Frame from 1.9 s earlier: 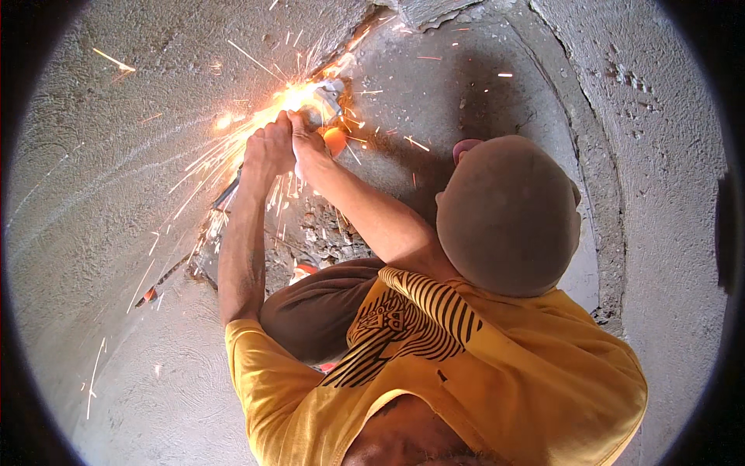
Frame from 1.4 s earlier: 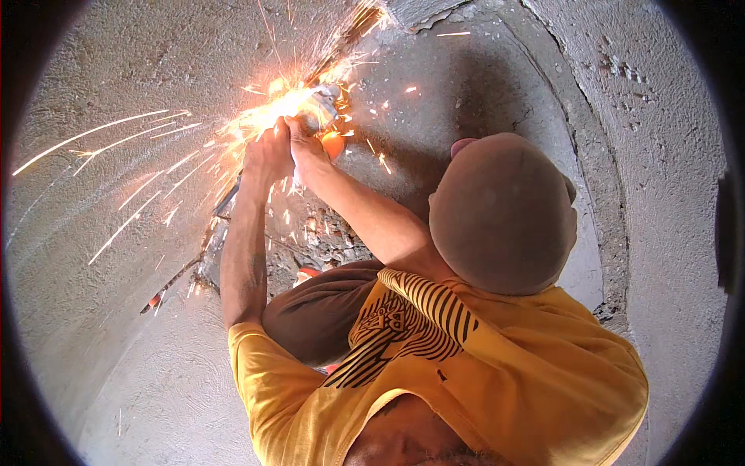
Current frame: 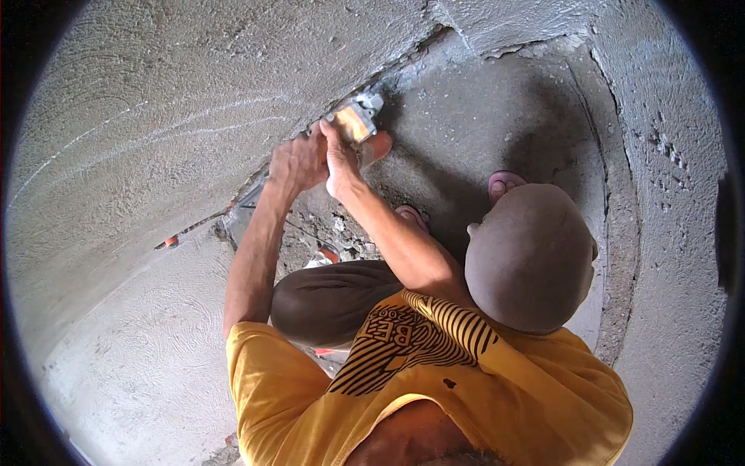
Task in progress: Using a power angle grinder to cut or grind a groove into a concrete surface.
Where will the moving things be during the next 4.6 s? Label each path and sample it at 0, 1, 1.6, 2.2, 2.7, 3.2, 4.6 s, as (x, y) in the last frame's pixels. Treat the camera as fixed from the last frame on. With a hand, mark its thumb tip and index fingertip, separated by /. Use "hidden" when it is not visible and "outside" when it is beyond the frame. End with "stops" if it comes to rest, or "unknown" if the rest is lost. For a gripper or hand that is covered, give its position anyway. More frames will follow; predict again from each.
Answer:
orange and silver angle grinder: (346, 128) (315, 168) (303, 217) (261, 224) (291, 206) (314, 163) (312, 155)
left hand: (325, 156)/(317, 130) (304, 198)/(292, 166) (301, 258)/(284, 237) (260, 249)/(246, 228) (284, 230)/(276, 207) (302, 190)/(295, 164) (292, 188)/(285, 158)
right hand: (325, 122)/(327, 131) (300, 163)/(295, 179) (281, 227)/(290, 243) (303, 252)/(321, 258) (287, 231)/(300, 231) (287, 163)/(305, 161) (289, 156)/(297, 159)

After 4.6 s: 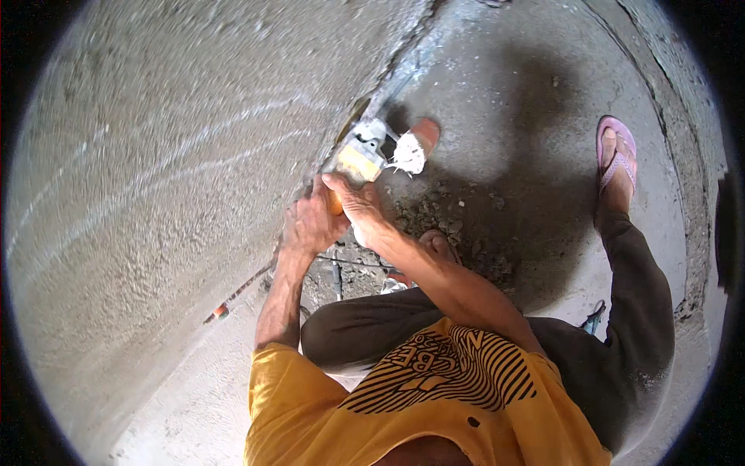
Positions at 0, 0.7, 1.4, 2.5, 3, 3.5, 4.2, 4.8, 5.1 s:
orange and silver angle grinder: (354, 168) (344, 195) (341, 178) (344, 171) (347, 168) (349, 166) (346, 171) stops
left hand: (342, 213)/(322, 181) (337, 232)/(318, 202) (331, 211)/(316, 187) (335, 203)/(323, 185) (334, 198)/(322, 184) (337, 197)/(323, 183) (335, 200)/(322, 188) stops
right hand: (328, 175)/(337, 177) (322, 200)/(331, 198) (318, 182)/(328, 179) (322, 180)/(331, 177) (322, 175)/(333, 176) (324, 174)/(334, 173) (321, 179)/(330, 180) stops

